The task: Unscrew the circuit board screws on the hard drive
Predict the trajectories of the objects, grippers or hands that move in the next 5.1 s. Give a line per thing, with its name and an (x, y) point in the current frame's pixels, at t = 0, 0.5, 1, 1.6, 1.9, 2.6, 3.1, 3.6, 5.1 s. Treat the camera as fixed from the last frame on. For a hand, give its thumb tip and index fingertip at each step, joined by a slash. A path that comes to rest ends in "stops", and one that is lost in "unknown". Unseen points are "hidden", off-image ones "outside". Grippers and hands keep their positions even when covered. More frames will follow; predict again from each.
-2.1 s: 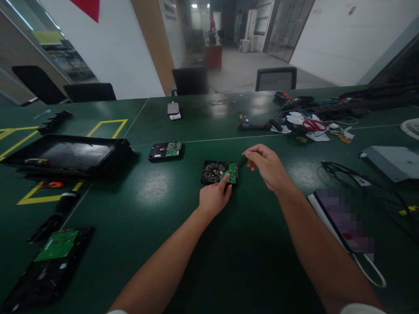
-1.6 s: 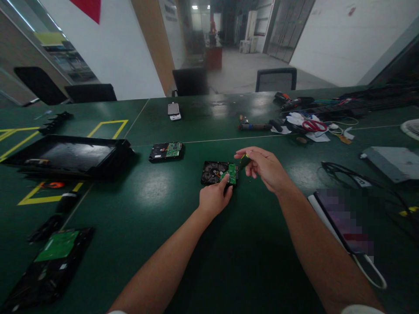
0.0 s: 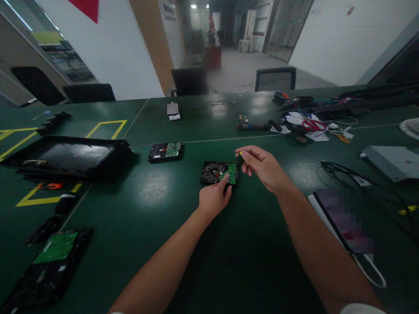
right hand: (241, 152)/(236, 152) (243, 152)/(237, 153) (241, 153)/(238, 153) (241, 153)/(235, 156) (243, 152)/(235, 153) (243, 153)/(238, 156) (242, 152)/(239, 151) (243, 151)/(237, 155) (241, 152)/(245, 152)

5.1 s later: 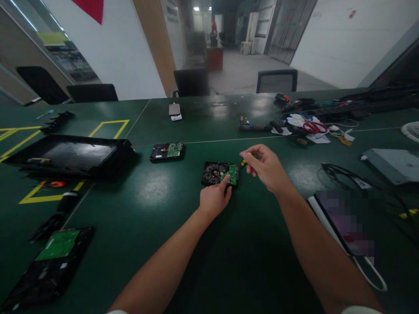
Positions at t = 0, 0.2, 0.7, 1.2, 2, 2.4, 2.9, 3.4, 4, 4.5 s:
right hand: (243, 154)/(246, 153) (246, 151)/(243, 151) (243, 154)/(244, 156) (243, 154)/(236, 152) (244, 153)/(236, 153) (244, 154)/(244, 156) (246, 152)/(238, 153) (244, 154)/(245, 156) (246, 151)/(238, 153) (242, 155)/(245, 157)

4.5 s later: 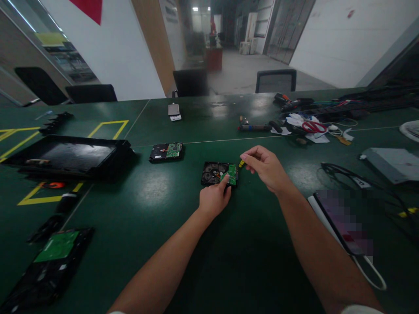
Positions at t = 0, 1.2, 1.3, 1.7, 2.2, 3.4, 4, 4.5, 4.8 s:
right hand: (241, 155)/(244, 157) (247, 149)/(241, 158) (248, 150)/(240, 157) (242, 154)/(241, 156) (244, 152)/(238, 155) (246, 150)/(241, 152) (245, 150)/(239, 151) (243, 153)/(237, 151) (243, 153)/(241, 154)

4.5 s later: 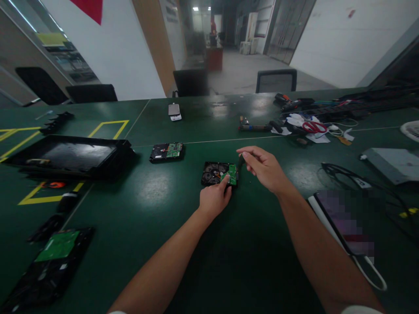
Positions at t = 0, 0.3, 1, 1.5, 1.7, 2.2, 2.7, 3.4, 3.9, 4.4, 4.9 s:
right hand: (244, 153)/(238, 152) (243, 154)/(241, 154) (243, 155)/(243, 155) (243, 154)/(235, 153) (243, 155)/(244, 157) (246, 150)/(237, 152) (241, 158)/(241, 159) (243, 154)/(238, 155) (245, 152)/(237, 152) (243, 154)/(237, 156) (246, 150)/(241, 154)

